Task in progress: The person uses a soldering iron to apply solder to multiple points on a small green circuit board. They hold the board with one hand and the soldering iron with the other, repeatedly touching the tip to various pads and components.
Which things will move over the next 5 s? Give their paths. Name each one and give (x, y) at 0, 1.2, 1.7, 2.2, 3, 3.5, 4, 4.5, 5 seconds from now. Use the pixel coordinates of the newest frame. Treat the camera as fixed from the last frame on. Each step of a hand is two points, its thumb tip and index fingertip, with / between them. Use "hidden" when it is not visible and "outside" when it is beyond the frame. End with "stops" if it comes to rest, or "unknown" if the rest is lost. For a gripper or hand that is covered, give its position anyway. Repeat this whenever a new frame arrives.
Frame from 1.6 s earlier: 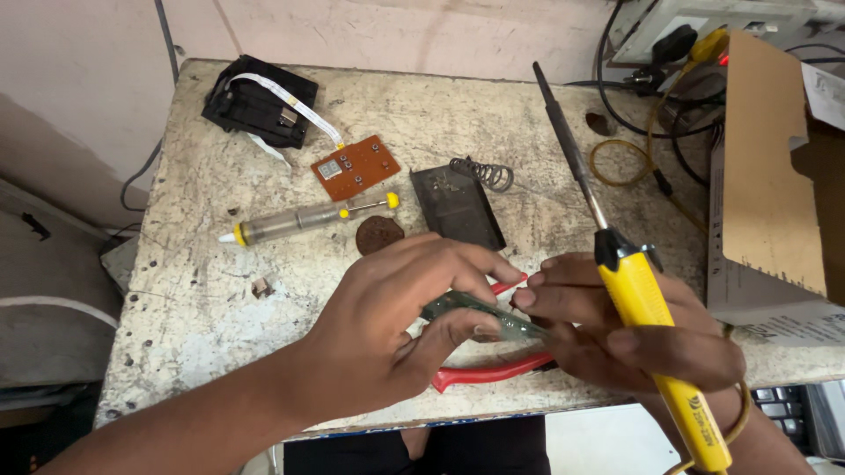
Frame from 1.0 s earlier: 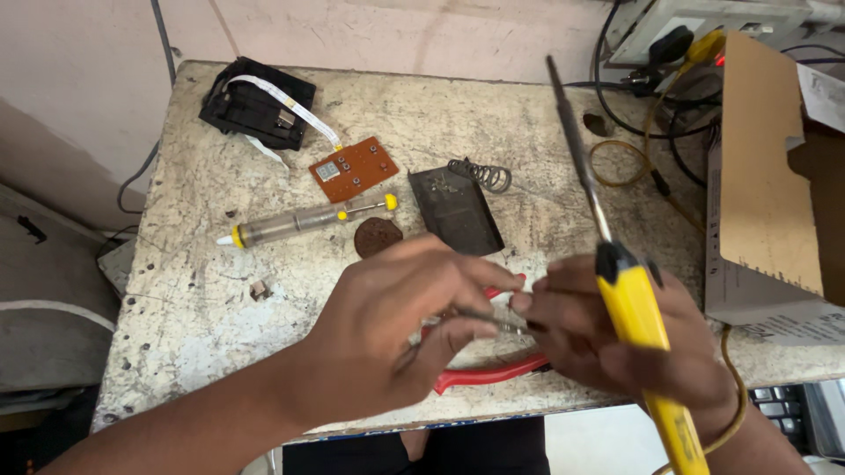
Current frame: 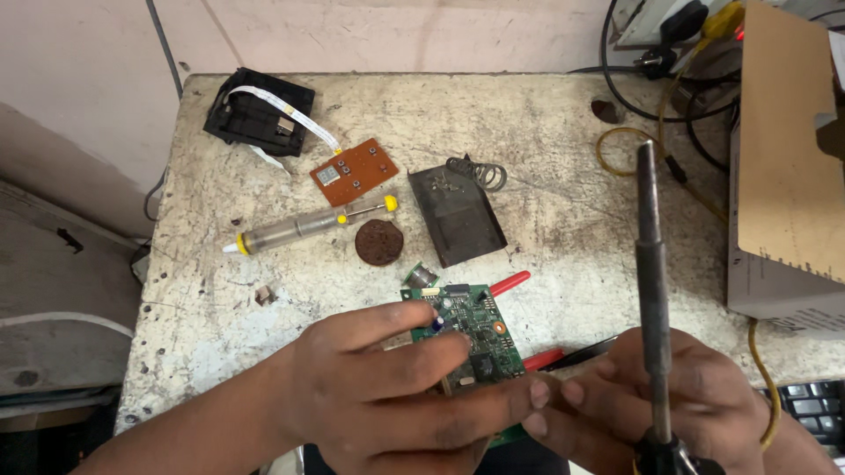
green circuit board: (469, 359) (439, 294) (409, 261) (383, 241) (375, 238) (375, 232) stops
yellow soldering iron: (661, 442) (655, 245) (758, 174) (719, 316) (624, 344) (582, 357) (563, 368) (549, 377) (539, 383)
red push pin: hidden (466, 267) hidden hidden (382, 188) (379, 183) (380, 182) (390, 188) (390, 191)
left hand: (488, 412)/(482, 428) (447, 295)/(434, 279) (410, 238)/(402, 237) (382, 209)/(371, 214) (380, 209)/(368, 214) (377, 206)/(364, 210) (375, 206)/(364, 213) (383, 212)/(368, 215) (383, 217)/(367, 217)
right hand: (541, 368)/(538, 412) (666, 306)/(611, 255) (737, 273)/(710, 240) (677, 291)/(693, 277) (614, 359)/(592, 328) (585, 354)/(597, 337) (582, 360)/(591, 340) (573, 374)/(576, 358) (566, 377)/(569, 366)

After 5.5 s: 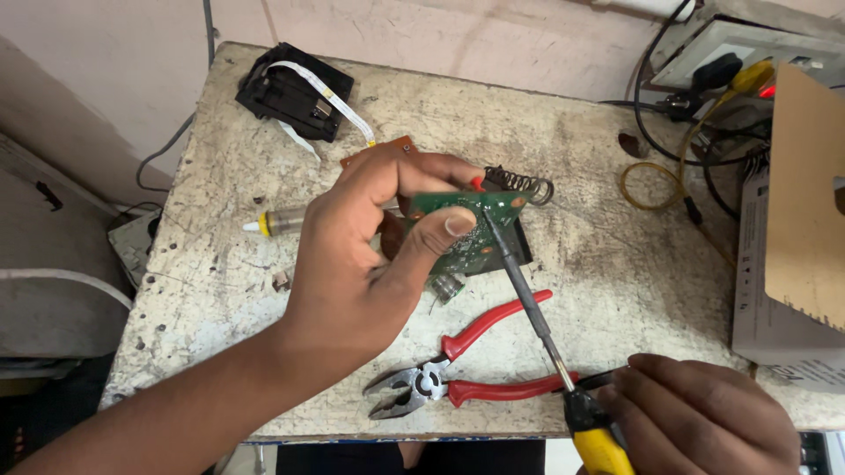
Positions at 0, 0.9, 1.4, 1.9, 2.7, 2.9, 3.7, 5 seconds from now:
green circuit board: (462, 231) (435, 243) (435, 245) (436, 244) (429, 246) (425, 239) (406, 207) (408, 210)
yellow soldering iron: (578, 404) (553, 406) (546, 407) (542, 406) (549, 409) (564, 410) (649, 280) (566, 298)
red push pin: (477, 185) (463, 203) (463, 207) (464, 207) hidden hidden hidden hidden
left hand: (472, 219)/(455, 210) (450, 211)/(433, 210) (452, 212)/(437, 208) (456, 207)/(441, 201) (458, 207)/(438, 206) (450, 203)/(434, 206) (427, 173)/(393, 176) (434, 185)/(401, 189)
right hand: (598, 403)/(616, 405) (600, 408)/(589, 397) (593, 411)/(581, 402) (581, 421)/(576, 403) (579, 423)/(584, 408) (591, 416)/(602, 406) (714, 295)/(692, 273) (592, 301)/(578, 283)

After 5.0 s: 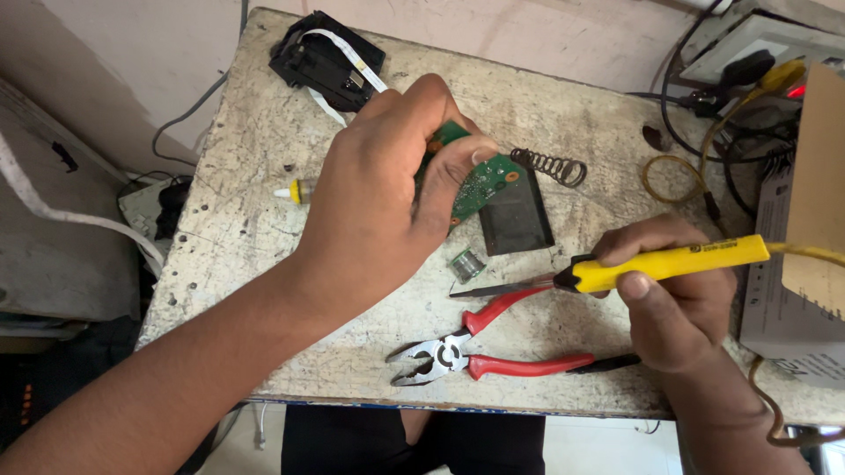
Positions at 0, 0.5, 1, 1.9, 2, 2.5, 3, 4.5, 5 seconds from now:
green circuit board: (465, 174) (468, 174) (466, 176) (472, 197) (475, 199) (471, 190) (470, 185) (478, 192) (477, 192)
yellow soldering iron: (601, 274) (595, 274) (602, 275) (755, 248) (758, 242) (746, 278) (617, 361) (585, 352) (576, 353)
left hand: (493, 150)/(460, 153) (495, 147)/(456, 149) (494, 149)/(445, 153) (494, 154)/(449, 162) (497, 156)/(451, 166) (491, 146)/(449, 166) (494, 137)/(458, 153) (500, 152)/(472, 162) (502, 149)/(472, 160)
right hand: (628, 277)/(613, 262) (621, 278)/(609, 262) (633, 282)/(619, 265) (831, 278)/(792, 247) (835, 283)/(796, 253) (839, 360)/(829, 308) (615, 387)/(649, 345) (566, 382)/(612, 343) (570, 376)/(605, 354)

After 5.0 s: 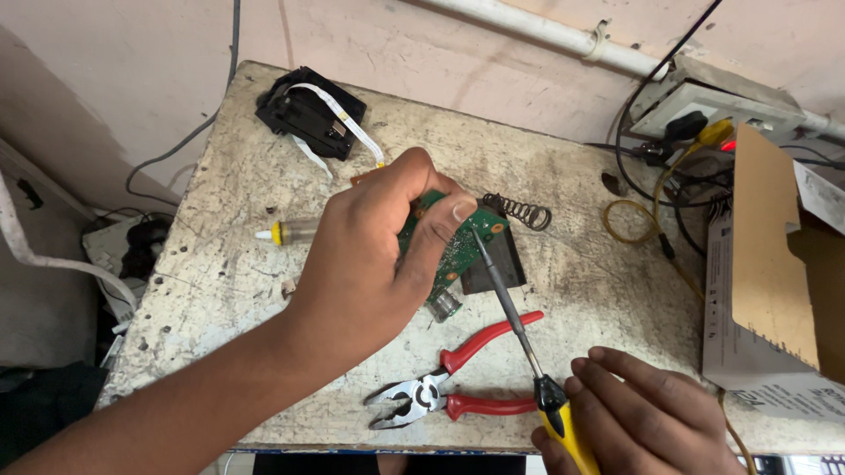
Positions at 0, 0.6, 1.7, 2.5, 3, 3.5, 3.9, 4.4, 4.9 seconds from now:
green circuit board: (450, 243) (451, 242) (468, 255) stops
left hand: (471, 206)/(445, 214) (474, 208)/(449, 216) (490, 241)/(447, 242) (492, 254)/(466, 248) (491, 259)/(446, 262) (495, 260)/(437, 273) (489, 261)/(454, 263) (492, 257)/(452, 266) (484, 250)/(440, 267)
right hand: (542, 415)/(574, 392) (541, 412)/(571, 395) (558, 405)/(572, 404) (570, 392)/(577, 403) (574, 404)/(573, 408) (578, 392)/(579, 404) (569, 399)/(573, 408) stops

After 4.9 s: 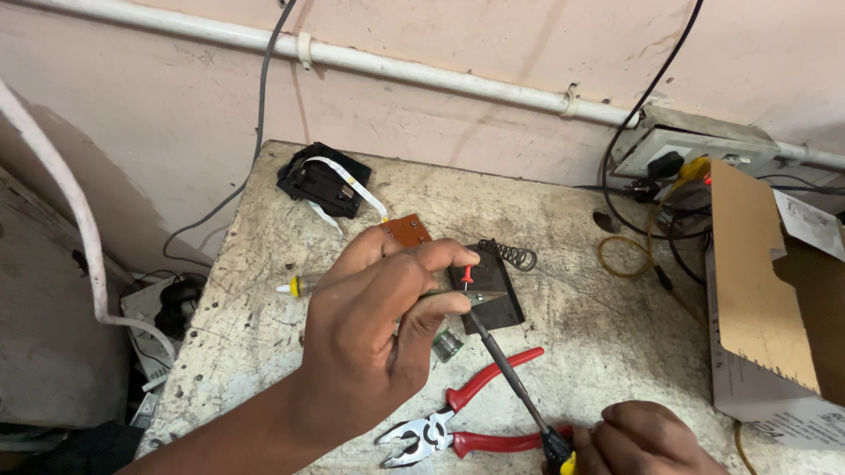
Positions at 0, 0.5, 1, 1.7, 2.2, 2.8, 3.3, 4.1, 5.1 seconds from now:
yellow soldering iron: (549, 437) (545, 435) (546, 436) (546, 438) (532, 438) (537, 437) (536, 438) (532, 436) (563, 445)
left hand: (462, 292)/(425, 308) (462, 298)/(432, 303) (469, 299)/(432, 308) (468, 300)/(443, 304) (464, 306)/(428, 323) (478, 308)/(433, 322) (474, 303)/(437, 318) (446, 283)/(439, 282) (462, 306)/(460, 302)
right hand: (574, 434)/(573, 444) (567, 430)/(580, 441) (568, 428)/(568, 439) (569, 437)/(578, 441) (584, 438)/(579, 420) (577, 440)/(586, 441) (579, 440)/(582, 438) (578, 448)/(562, 440) (589, 433)/(601, 448)

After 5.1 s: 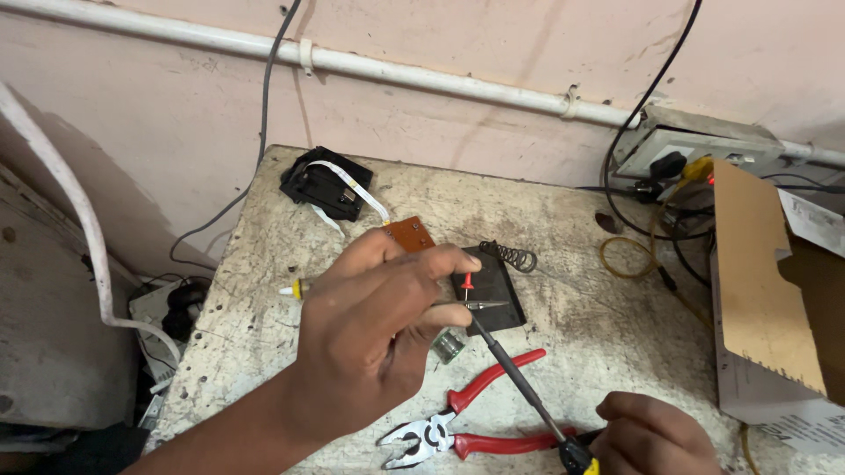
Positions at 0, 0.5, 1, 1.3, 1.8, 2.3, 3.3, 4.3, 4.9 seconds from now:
green circuit board: (446, 305) (451, 307) (438, 285) (439, 283) (449, 283) (466, 290) (463, 286) (437, 294) (428, 290)
yellow soldering iron: (566, 446) (585, 443) (531, 432) (520, 428) (511, 426) (502, 431) (643, 362) (626, 307) (621, 305)
red push pin: (467, 282) (471, 282) (459, 264) (458, 262) (463, 260) (478, 265) (479, 262) (458, 269) hidden
left hand: (459, 306)/(456, 302) (467, 310)/(421, 331) (453, 286)/(443, 286) (455, 283)/(444, 283) (458, 289)/(455, 287) (479, 299)/(453, 306) (479, 283)/(455, 287) (474, 280)/(454, 273) (446, 263)/(420, 271)
right hand: (593, 434)/(605, 449) (604, 432)/(628, 435) (582, 446)/(571, 439) (550, 436)/(517, 425) (555, 436)/(496, 430) (521, 428)/(485, 438) (667, 378)/(640, 367) (670, 303)/(639, 310) (671, 301)/(633, 307)

